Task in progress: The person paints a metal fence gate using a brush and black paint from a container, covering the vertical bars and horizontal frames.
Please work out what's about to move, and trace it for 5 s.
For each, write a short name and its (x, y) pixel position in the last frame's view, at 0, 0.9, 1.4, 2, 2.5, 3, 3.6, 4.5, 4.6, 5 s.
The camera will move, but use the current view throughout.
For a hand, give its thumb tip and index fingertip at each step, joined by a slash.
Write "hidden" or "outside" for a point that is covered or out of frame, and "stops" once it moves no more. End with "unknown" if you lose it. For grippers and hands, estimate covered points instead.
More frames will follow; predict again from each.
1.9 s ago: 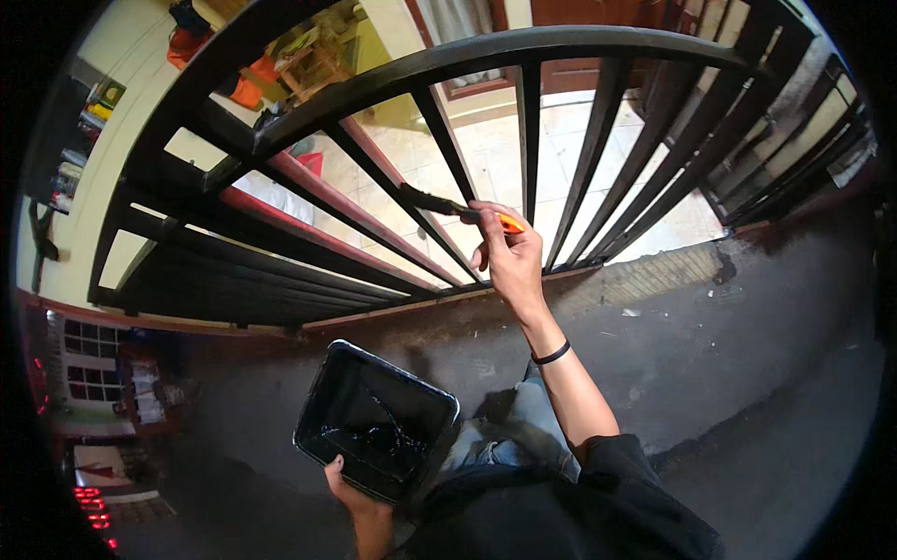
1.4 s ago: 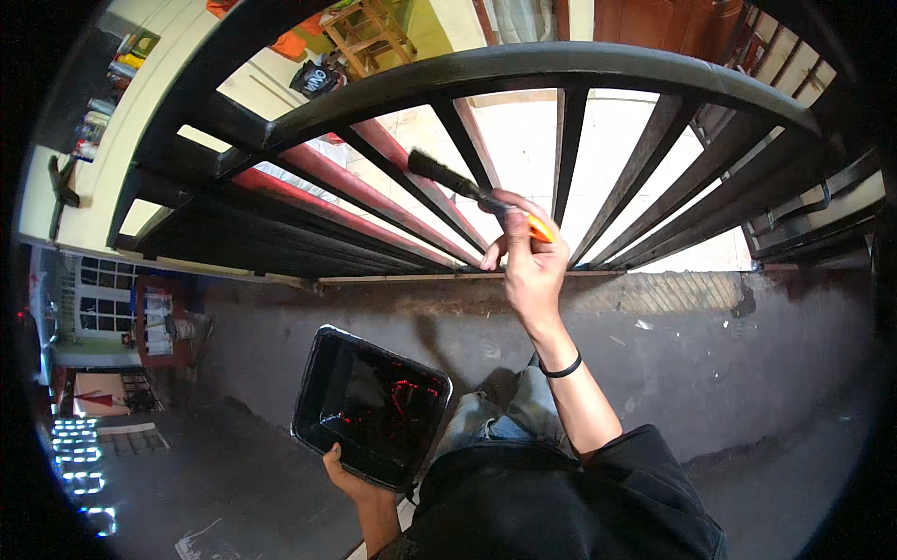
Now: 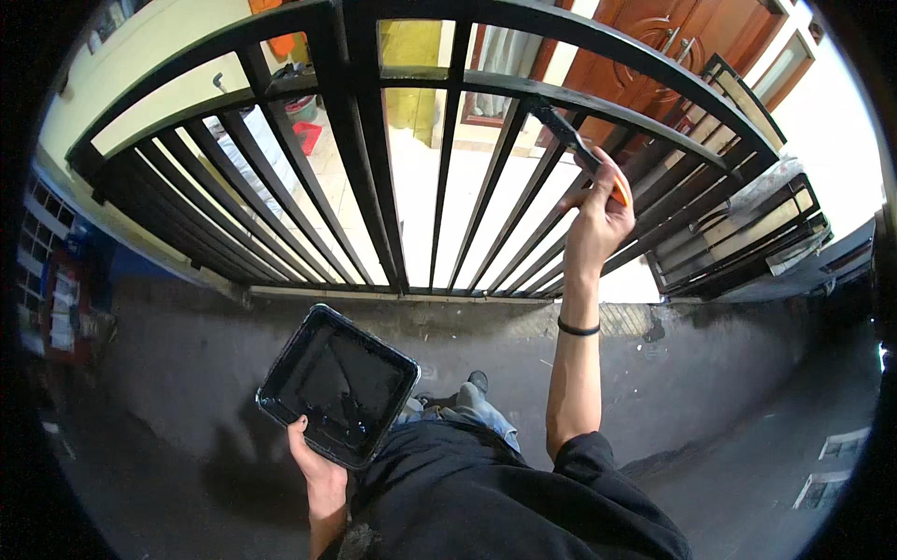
black square plastic paint container: (338, 386) (366, 361) (365, 333) (335, 300) (332, 292) (332, 289) (326, 283) (311, 276) (310, 278) (317, 277)
paintbrush with orange and black handle: (583, 153) (505, 125) (495, 51) (422, 42) (436, 27) (463, 26) (458, 48) (439, 34) (439, 41) (417, 40)
left hand: (301, 417)/(313, 394) (322, 387)/(339, 364) (326, 362)/(338, 342) (292, 315)/(310, 297) (289, 299)/(311, 282) (288, 296)/(312, 283) (277, 282)/(303, 279) (265, 271)/(295, 261) stops
right hand: (604, 170)/(592, 155) (512, 140)/(516, 120) (500, 43)/(504, 40) (423, 33)/(439, 30) (434, 22)/(448, 22) (451, 10)/(470, 32) (457, 23)/(475, 42) (443, 13)/(458, 39) (446, 17)/(459, 46) (410, 32)/(429, 53)

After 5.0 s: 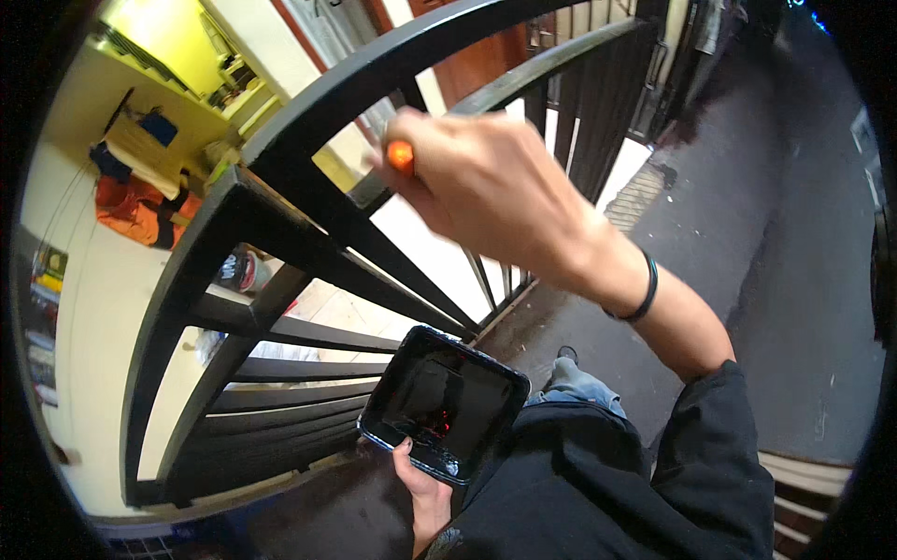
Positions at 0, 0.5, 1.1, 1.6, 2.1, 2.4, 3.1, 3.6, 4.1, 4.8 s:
black square plastic paint container: (444, 405) (447, 404) (452, 396) (429, 405) (413, 422) (415, 426) (418, 436) (413, 439) (418, 444) (472, 449)
paintbrush with orange and black handle: (392, 157) (407, 149) (393, 138) (425, 189) (400, 279) (389, 287) (373, 273) (393, 285) (439, 316) (431, 307)
left hand: (406, 440)/(410, 407) (426, 447)/(419, 413) (430, 445)/(428, 417) (400, 446)/(405, 425) (381, 462)/(384, 430) (383, 467)/(386, 435) (393, 474)/(396, 446) (386, 479)/(391, 450) (394, 484)/(396, 457) (450, 489)/(449, 467)
right hand: (380, 155)/(415, 160) (401, 135)/(406, 131) (385, 127)/(394, 125) (430, 197)/(433, 180) (400, 307)/(389, 272) (407, 321)/(390, 286) (389, 301)/(373, 265) (401, 301)/(384, 275) (450, 339)/(445, 316) (442, 326)/(430, 310)

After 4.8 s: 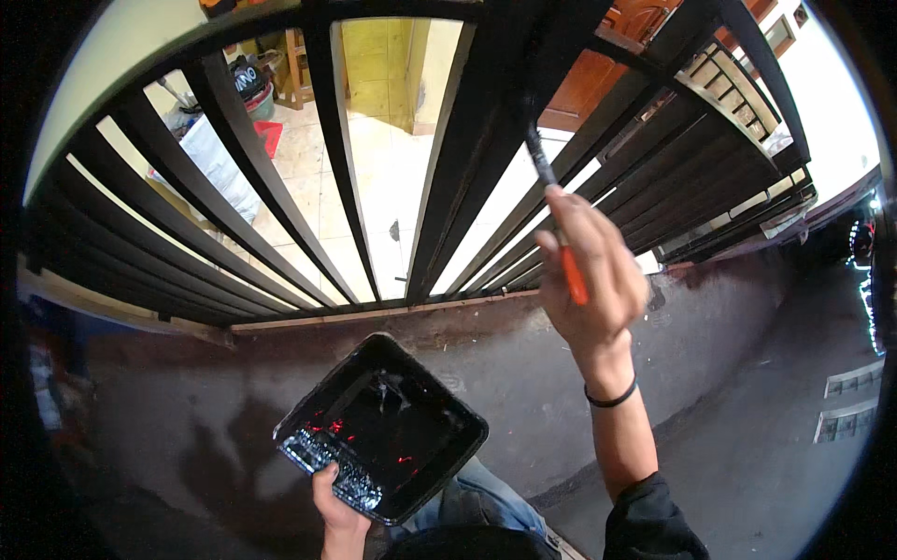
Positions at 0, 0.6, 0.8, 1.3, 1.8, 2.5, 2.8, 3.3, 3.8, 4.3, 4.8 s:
black square plastic paint container: (381, 428) (355, 443) (356, 446) (366, 445) (384, 439) (474, 427) (585, 407) (691, 363) (717, 366) (735, 361) (732, 366)
paintbrush with orange and black handle: (554, 197) (519, 243) (560, 211) (572, 227) (590, 209) (654, 398) (736, 412) (778, 371) (785, 359) (791, 351) (796, 362)
left hand: (327, 465)/(338, 433) (303, 479)/(316, 455) (305, 480)/(318, 456) (313, 478)/(321, 456) (333, 474)/(338, 448) (424, 453)/(438, 437) (542, 422)/(547, 410) (666, 367)/(663, 362) (700, 379)/(697, 372) (725, 373)/(719, 366) (717, 379)/(716, 372)
right hand: (533, 237)/(561, 197) (506, 265)/(522, 237) (533, 233)/(560, 203) (582, 259)/(587, 231) (603, 237)/(601, 212) (689, 402)/(668, 396) (774, 423)/(753, 417) (784, 356)/(782, 364) (790, 344)/(789, 351) (795, 337)/(795, 343) (802, 356)/(798, 358)

